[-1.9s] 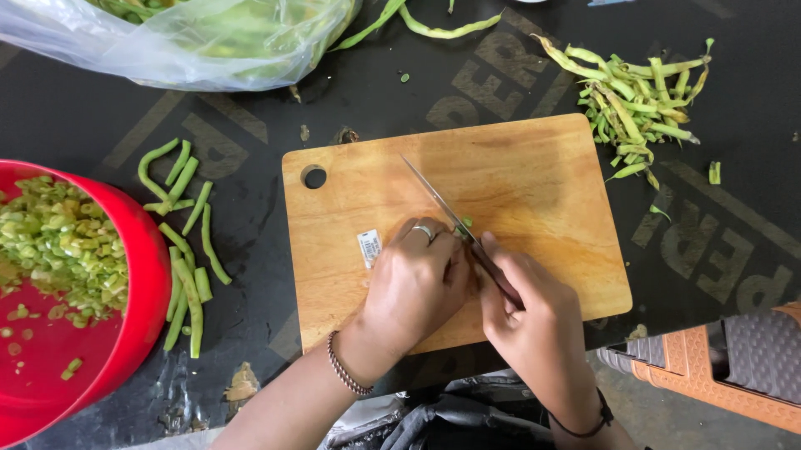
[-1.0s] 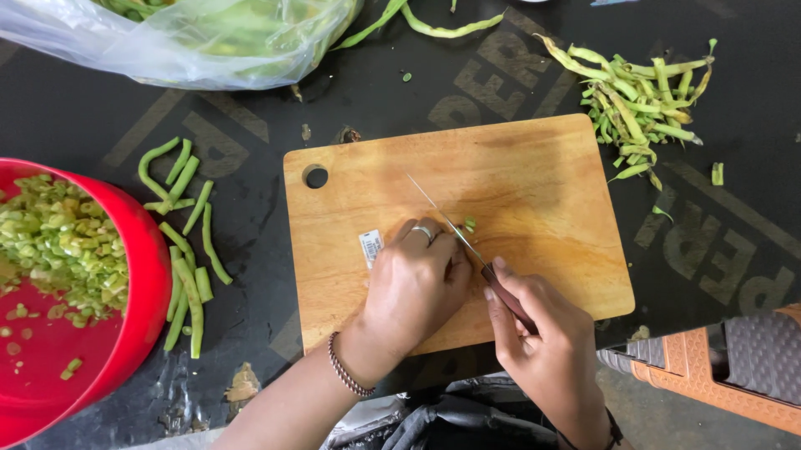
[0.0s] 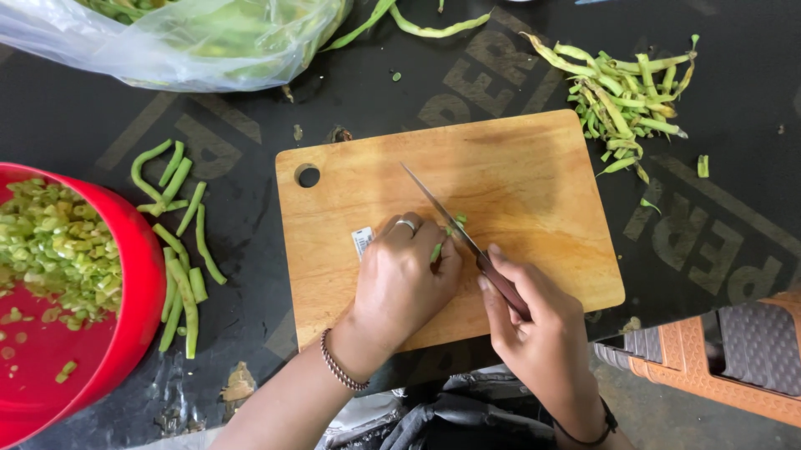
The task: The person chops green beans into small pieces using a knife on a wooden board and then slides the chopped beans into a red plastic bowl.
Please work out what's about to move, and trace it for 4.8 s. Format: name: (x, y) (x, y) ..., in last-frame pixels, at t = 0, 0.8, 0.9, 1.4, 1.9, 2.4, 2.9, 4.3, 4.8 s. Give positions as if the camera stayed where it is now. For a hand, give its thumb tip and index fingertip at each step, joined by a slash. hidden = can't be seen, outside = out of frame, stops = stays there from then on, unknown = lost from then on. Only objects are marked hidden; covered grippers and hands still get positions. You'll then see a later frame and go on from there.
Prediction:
knife with brown handle: (471, 245) (453, 238) (451, 238) (471, 258) (472, 259) (467, 260) (450, 242) (459, 246) (455, 252)
left hand: (444, 241)/(437, 244) (446, 249)/(438, 255) (446, 250)/(438, 254) (440, 245)/(435, 244) (440, 247)/(428, 252) (438, 253)/(432, 252) (443, 249)/(434, 250) (445, 253)/(432, 258) (439, 258)/(432, 259)
right hand: (484, 284)/(490, 254) (477, 280)/(470, 240) (476, 279)/(467, 239) (485, 297)/(491, 267) (485, 297)/(494, 266) (483, 299)/(490, 266) (474, 285)/(473, 247) (477, 288)/(485, 258) (471, 294)/(475, 257)

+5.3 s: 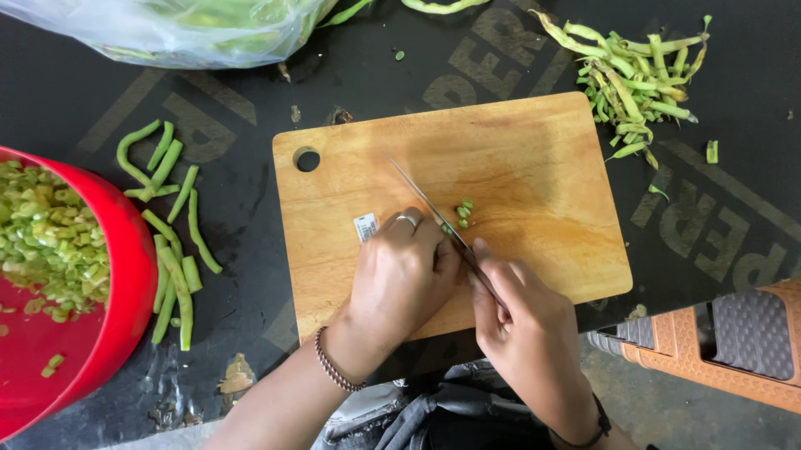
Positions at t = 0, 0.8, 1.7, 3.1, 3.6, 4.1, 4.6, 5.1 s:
knife with brown handle: (457, 240) (467, 235) (459, 238) (453, 234) (468, 255) (454, 228) (473, 223) (462, 250)
green bean: (437, 255) (437, 237) (425, 238) (428, 249) (432, 250) (409, 283) (445, 229) (440, 243)
left hand: (442, 240)/(432, 247) (437, 234)/(430, 242) (433, 233)/(425, 239) (440, 233)/(425, 241) (437, 239)/(427, 247) (411, 284)/(403, 284) (431, 252)/(440, 233) (436, 261)/(441, 252)
right hand: (475, 279)/(474, 242) (480, 281)/(490, 250) (478, 284)/(487, 250) (468, 302)/(470, 239) (491, 319)/(486, 259) (481, 295)/(469, 230) (496, 278)/(495, 224) (486, 299)/(481, 250)

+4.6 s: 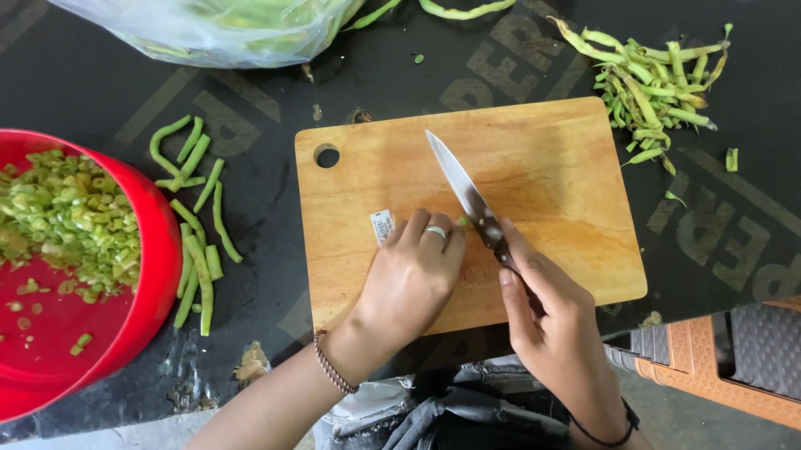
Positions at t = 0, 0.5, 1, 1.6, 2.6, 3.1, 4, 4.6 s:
knife with brown handle: (483, 220) (472, 247) (463, 238) (475, 258) (466, 247) (446, 224) (459, 237) (458, 246)
green bean: (456, 226) (450, 239) stops
left hand: (441, 249)/(451, 230) (446, 257)/(451, 248) (450, 266)/(452, 255) (444, 254)/(442, 253) (445, 252)/(437, 255) stops
right hand: (505, 274)/(505, 222) (495, 295)/(490, 247) (485, 295)/(477, 240) (497, 313)/(486, 264) (489, 294)/(482, 245) (474, 279)/(461, 220) (482, 286)/(473, 234) (479, 288)/(469, 241)

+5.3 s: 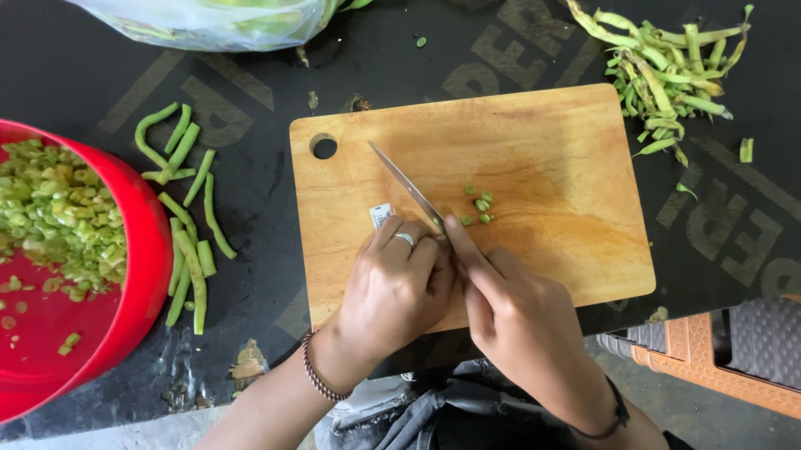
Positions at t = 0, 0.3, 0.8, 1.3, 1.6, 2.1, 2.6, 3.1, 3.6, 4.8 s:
knife with brown handle: (441, 222) (479, 266) (489, 238) (475, 246) (471, 244) (444, 215) (478, 254) (461, 235) (464, 245) (471, 234)
left hand: (440, 254)/(434, 260) (437, 248)/(431, 253) (438, 260)/(443, 248) (439, 246)/(442, 234) (437, 245)/(442, 228) (437, 245)/(437, 238) (438, 239)/(433, 241) (437, 246)/(436, 243) (434, 240)/(433, 235) (427, 243)/(429, 238)
right hand: (472, 278)/(449, 222) (509, 317)/(494, 263) (512, 289)/(506, 236) (500, 298)/(494, 248) (496, 299)/(489, 246) (470, 273)/(455, 214) (508, 303)/(496, 255) (491, 287)/(469, 245) (489, 290)/(477, 247) (494, 281)/(486, 236)

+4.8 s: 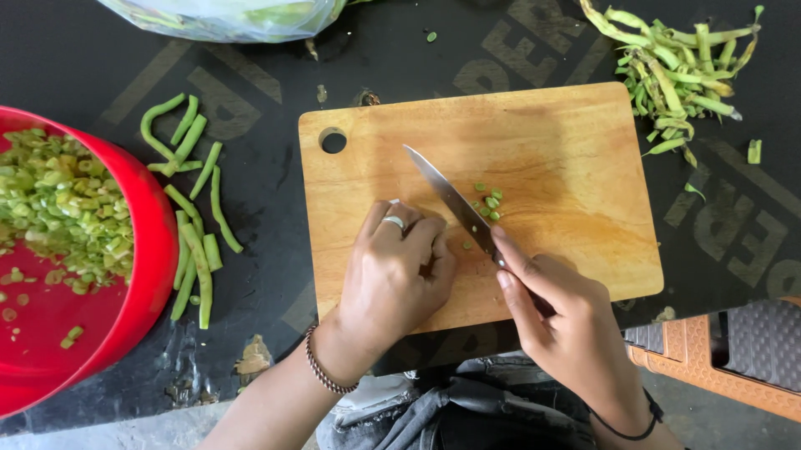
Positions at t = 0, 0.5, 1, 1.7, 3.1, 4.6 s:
knife with brown handle: (479, 230) (469, 237) (453, 224) (465, 248) (452, 224) (505, 260)
right hand: (502, 278)/(495, 233) (495, 284)/(483, 238) (479, 281)/(468, 232) (487, 308)/(475, 258) (475, 283)/(467, 229) (526, 314)/(522, 265)

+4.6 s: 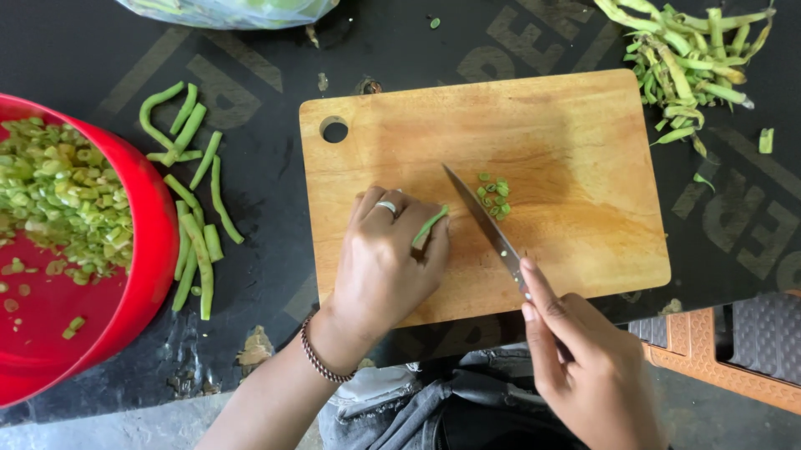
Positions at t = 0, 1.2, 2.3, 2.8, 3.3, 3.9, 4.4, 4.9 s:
knife with brown handle: (508, 255) (445, 216) (486, 263) (486, 243) (473, 238) (454, 222) (472, 254) (515, 248)
green bean: (428, 228) (421, 237) (428, 240) (433, 238) (432, 238) (428, 240) (422, 234) (411, 219)
left hand: (440, 222)/(437, 212) (431, 224)/(430, 224) (436, 233)/(437, 230) (444, 228)/(438, 227) (443, 232)/(441, 225) (441, 229)/(438, 226) (437, 221)/(429, 217) (428, 204)/(415, 198)
right hand: (528, 310)/(525, 260) (474, 279)/(458, 228) (512, 317)/(498, 269) (507, 295)/(502, 248) (495, 293)/(492, 244) (474, 287)/(467, 232) (492, 311)/(487, 260) (529, 296)/(532, 247)

